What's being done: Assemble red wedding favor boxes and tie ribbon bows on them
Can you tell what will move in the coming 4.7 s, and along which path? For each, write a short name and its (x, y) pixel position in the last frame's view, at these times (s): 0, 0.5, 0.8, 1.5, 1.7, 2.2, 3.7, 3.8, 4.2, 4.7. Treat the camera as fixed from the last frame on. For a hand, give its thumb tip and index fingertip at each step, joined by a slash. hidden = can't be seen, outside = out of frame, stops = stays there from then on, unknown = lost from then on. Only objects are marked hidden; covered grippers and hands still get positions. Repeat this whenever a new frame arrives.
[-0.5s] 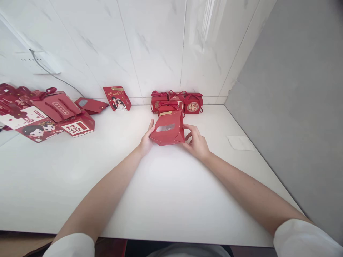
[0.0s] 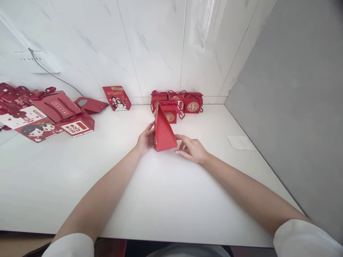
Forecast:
plain red favor box with window: (163, 131) (160, 136) (163, 133) (163, 128) (161, 123) (171, 126) (168, 124) (168, 124) (169, 124) (164, 122)
left hand: (157, 129)/(158, 121) (160, 131)/(162, 128) (159, 131)/(161, 126) (156, 128)/(159, 124) (154, 127)/(156, 121) (160, 128)/(166, 130) (162, 131)/(166, 124) (161, 130)/(166, 125) (161, 131)/(166, 124) (149, 127)/(166, 126)
right hand: (175, 152)/(174, 137) (173, 160)/(166, 148) (176, 152)/(168, 146) (180, 146)/(172, 136) (179, 143)/(177, 128) (181, 134)/(182, 134) (178, 143)/(177, 125) (178, 144)/(175, 128) (180, 143)/(173, 131) (177, 143)/(177, 125)

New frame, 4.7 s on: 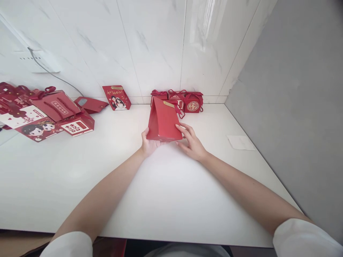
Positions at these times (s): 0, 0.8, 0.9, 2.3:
plain red favor box with window: (164, 121) (169, 130) (171, 129) (172, 139)
left hand: (148, 127)/(166, 125) (155, 131)/(168, 143) (156, 132)/(168, 145) (164, 132)/(169, 129)
right hand: (177, 143)/(177, 125) (179, 141)/(180, 124) (179, 140)/(181, 123) (181, 138)/(194, 118)

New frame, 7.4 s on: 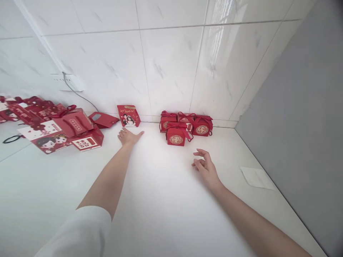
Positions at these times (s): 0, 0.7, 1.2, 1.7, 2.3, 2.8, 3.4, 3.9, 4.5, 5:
red favor box with bride and groom print: (129, 116) (128, 114) (138, 115) (193, 162) (192, 167) (191, 168) (197, 171) (193, 184) stops
left hand: (143, 132)/(121, 128) (137, 123)/(118, 120) (134, 125)/(136, 119) (181, 173)/(177, 148) (182, 171)/(181, 151) (176, 161)/(180, 151) (180, 166)/(180, 149) (183, 173)/(188, 160) (183, 173)/(185, 160) (184, 172)/(185, 161)
right hand: (195, 159)/(196, 151) (194, 157)/(195, 151) (194, 157)/(194, 151) (192, 169)/(187, 150) (218, 153)/(198, 151) (213, 156)/(213, 159) (214, 151)/(215, 145) (195, 171)/(194, 164) stops

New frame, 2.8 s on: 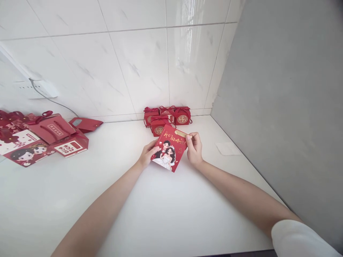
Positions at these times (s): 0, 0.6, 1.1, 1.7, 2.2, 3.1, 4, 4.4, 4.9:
red favor box with bride and groom print: (169, 148) (173, 147) (169, 155) (169, 154) (169, 154) (169, 154) (172, 157) stops
left hand: (159, 148)/(163, 140) (164, 151)/(162, 137) (167, 155)/(167, 142) (167, 155)/(165, 144) (167, 155)/(165, 144) (167, 155)/(169, 145) (169, 147)/(169, 145) stops
right hand: (187, 136)/(189, 139) (186, 130)/(187, 126) (175, 150)/(172, 145) (176, 150)/(171, 144) (175, 150)/(171, 144) (176, 151)/(171, 142) (172, 143)/(172, 137) (173, 144)/(170, 138) (170, 149)/(171, 143)

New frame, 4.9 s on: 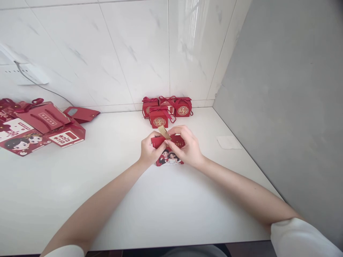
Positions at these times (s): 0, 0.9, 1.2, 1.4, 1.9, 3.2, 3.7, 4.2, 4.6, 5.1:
red favor box with bride and groom print: (169, 151) (163, 140) (164, 136) (162, 134) (164, 133) (161, 135) (161, 131) stops
left hand: (168, 140)/(164, 138) (154, 135)/(155, 132) unknown
right hand: (168, 141)/(168, 136) (173, 136)/(171, 129) (172, 139)/(169, 128) (169, 146)/(167, 129) (173, 138)/(173, 134) (170, 140)/(167, 140) (171, 139)/(172, 140) (170, 139)/(173, 142) stops

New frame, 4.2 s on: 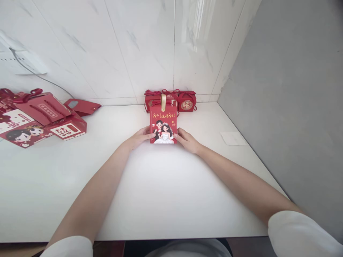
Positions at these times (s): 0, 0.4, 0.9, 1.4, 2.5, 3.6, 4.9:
red favor box with bride and groom print: (163, 126) (164, 126) (164, 126) (163, 126) (167, 130) (170, 135) (167, 129)
left hand: (157, 135)/(160, 127) (156, 134)/(160, 127) (156, 134)/(160, 126) (157, 141)/(161, 126) (164, 141)/(160, 126) (165, 144)/(164, 133) (156, 129)/(163, 127)
right hand: (173, 134)/(176, 137) (173, 134)/(175, 137) (173, 134)/(173, 138) (174, 134)/(172, 137) (179, 131)/(182, 124) (190, 123)/(188, 116) (177, 130)/(174, 128)

